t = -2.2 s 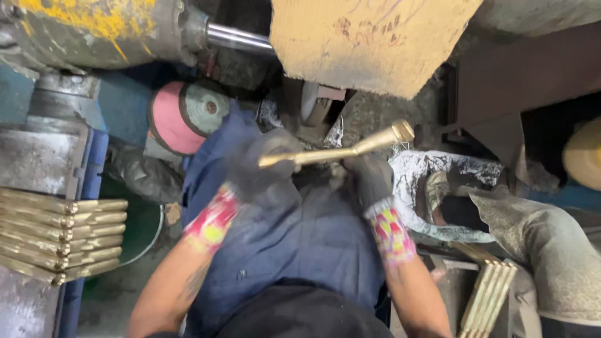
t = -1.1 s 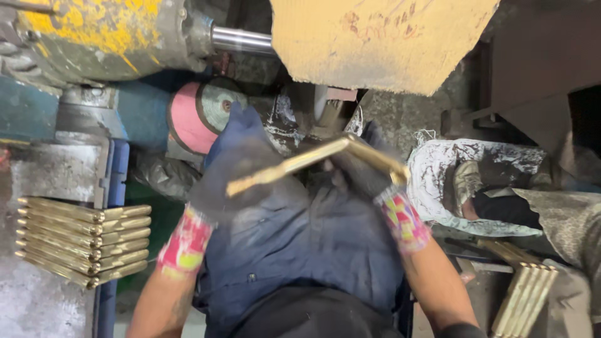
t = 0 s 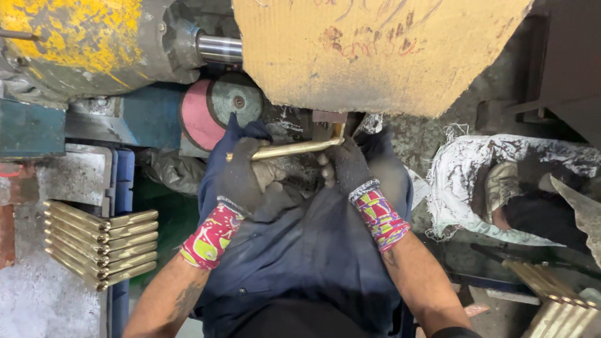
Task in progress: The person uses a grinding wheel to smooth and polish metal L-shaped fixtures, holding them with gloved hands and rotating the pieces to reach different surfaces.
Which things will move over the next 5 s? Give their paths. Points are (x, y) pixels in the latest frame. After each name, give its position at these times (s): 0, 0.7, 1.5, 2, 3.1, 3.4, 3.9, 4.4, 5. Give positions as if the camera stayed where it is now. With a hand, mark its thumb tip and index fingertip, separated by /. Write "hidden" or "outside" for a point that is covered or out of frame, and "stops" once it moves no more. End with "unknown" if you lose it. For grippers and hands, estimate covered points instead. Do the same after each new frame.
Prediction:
brass L-shaped fixture: (305, 147) (318, 228) (310, 296) (308, 149) (336, 145) (325, 146) (336, 144) (312, 144) (310, 147)
left hand: (280, 171)/(266, 146) (242, 240)/(249, 220) (183, 337)/(195, 308) (253, 150)/(261, 148) (302, 160)/(301, 144) (291, 160)/(287, 149) (300, 153)/(296, 136) (276, 160)/(268, 144) (267, 143)/(270, 142)
right hand: (329, 146)/(324, 147) (357, 229)/(350, 208) (359, 257)/(350, 250) (322, 155)/(320, 166) (347, 147)/(341, 151) (339, 147)/(332, 152) (349, 148)/(344, 148) (326, 147)/(322, 143) (325, 146)/(320, 142)

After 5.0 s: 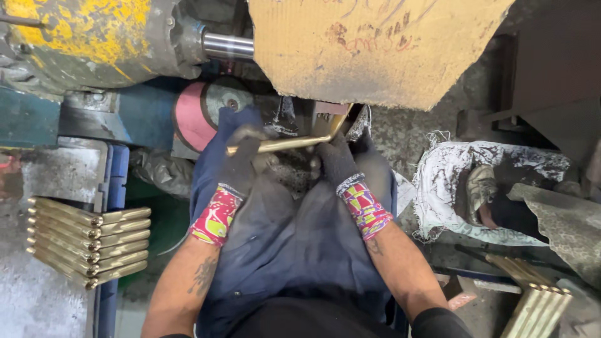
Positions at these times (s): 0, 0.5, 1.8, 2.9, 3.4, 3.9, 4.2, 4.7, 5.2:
brass L-shaped fixture: (302, 143) (303, 144) outside (388, 269) (331, 161) (317, 152) (307, 156) (312, 150) (306, 149)
reddish-brown polishing compound bar: (459, 293) (459, 293) (459, 293) hidden (473, 284) (483, 271) (324, 177) (363, 163) (484, 297)
left hand: (259, 139)/(262, 138) (278, 158)/(271, 141) outside (302, 292)/(313, 272) (302, 170)/(294, 152) (278, 153)/(277, 142) (269, 151)/(275, 147) (267, 147)/(276, 141) (263, 130)/(272, 131)
right hand: (317, 142)/(313, 138) (323, 146)/(320, 138) outside/(363, 326) (425, 274)/(432, 253) (458, 290)/(482, 291) (499, 293)/(481, 253) (307, 193)/(316, 167) (347, 168)/(353, 155) (508, 300)/(544, 290)

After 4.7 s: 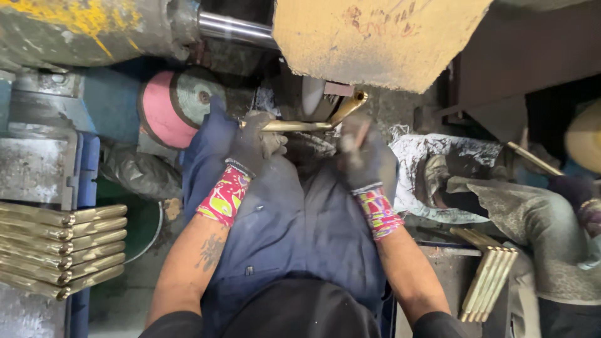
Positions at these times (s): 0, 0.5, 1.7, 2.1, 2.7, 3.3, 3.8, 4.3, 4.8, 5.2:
brass L-shaped fixture: (310, 126) (311, 119) (395, 165) (356, 181) (348, 196) (343, 130) (302, 131) (344, 129) (305, 132) (341, 129)
reddish-brown polishing compound bar: (356, 136) (463, 242) (433, 268) stops
left hand: (269, 123)/(274, 119) (271, 100)/(277, 103) (304, 197)/(298, 169) (266, 158)/(285, 139) (297, 163)/(306, 155) (308, 110)/(319, 125) (272, 123)/(283, 133) (319, 118)/(327, 125) (281, 133)/(287, 137) (316, 123)/(324, 133)
right hand: (348, 135)/(350, 127) (486, 232)/(510, 223) (353, 225)/(334, 207) (358, 246)/(358, 224) (432, 251)/(409, 230) (401, 120)/(381, 128) (350, 113)/(341, 127) (405, 117)/(387, 129) (354, 111)/(343, 131) (399, 115)/(378, 129)

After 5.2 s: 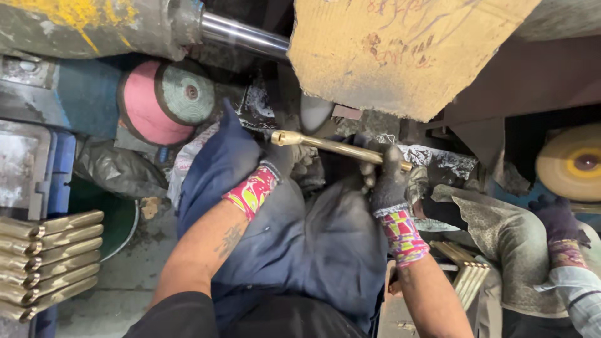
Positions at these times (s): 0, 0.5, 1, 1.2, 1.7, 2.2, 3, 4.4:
brass L-shaped fixture: (331, 146) (304, 151) (323, 144) (324, 147) (292, 148) (325, 145) (306, 142) (289, 142)
left hand: (302, 134)/(309, 144) (279, 154)/(277, 150) (284, 128)/(294, 138) (302, 138)/(302, 142) (274, 151)/(272, 147) (303, 143)/(298, 149) (285, 142)/(280, 132) (270, 143)/(268, 137)
right hand: (394, 149)/(370, 157) (361, 144)/(346, 151) (383, 147)/(359, 152) (387, 150)/(362, 152) (349, 141)/(335, 153) (391, 151)/(366, 153) (366, 141)/(347, 148) (348, 137)/(330, 149)

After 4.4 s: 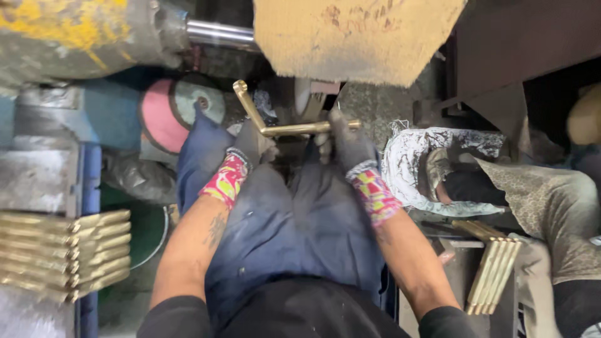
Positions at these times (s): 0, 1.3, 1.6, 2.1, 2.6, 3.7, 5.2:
brass L-shaped fixture: (286, 130) (417, 233) (388, 233) (326, 143) (324, 127) (322, 133) (300, 131)
left hand: (273, 136)/(271, 131) (394, 232)/(443, 170) (404, 198)/(421, 162) (305, 136)/(310, 138) (306, 129)/(308, 132) (302, 136)/(307, 142) (278, 130)/(283, 134)
right hand: (336, 113)/(322, 129) (382, 320)/(383, 272) (380, 288)/(369, 250) (390, 166)/(366, 158) (369, 126)/(354, 123) (377, 127)/(362, 128) (350, 115)/(336, 123)

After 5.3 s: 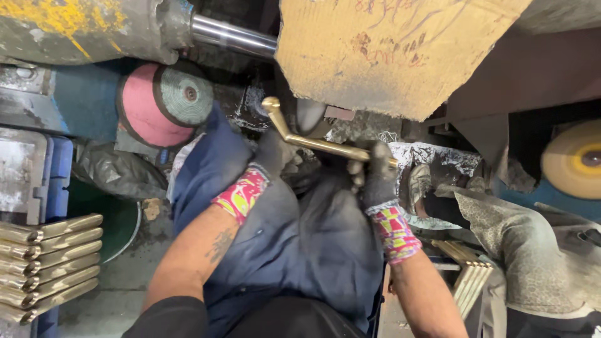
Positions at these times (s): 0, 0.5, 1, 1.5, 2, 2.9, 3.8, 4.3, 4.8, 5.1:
brass L-shaped fixture: (315, 145) (299, 151) (319, 144) (312, 151) (287, 146) (385, 316) (318, 140) (313, 140) (352, 273) (344, 287)
left hand: (296, 141)/(295, 137) (276, 152)/(272, 139) (293, 133)/(293, 130) (289, 150)/(285, 139) (268, 149)/(263, 132) (381, 290)/(417, 283) (284, 122)/(287, 124) (286, 137)/(285, 127) (292, 284)/(283, 238) (315, 329)/(321, 300)
right hand: (380, 144)/(359, 147) (356, 148)/(342, 156) (387, 152)/(367, 151) (377, 152)/(357, 154) (344, 142)/(330, 157) outside/(359, 312) (379, 138)/(355, 140) (380, 152)/(352, 161) (452, 289)/(411, 275) (441, 270)/(394, 246)

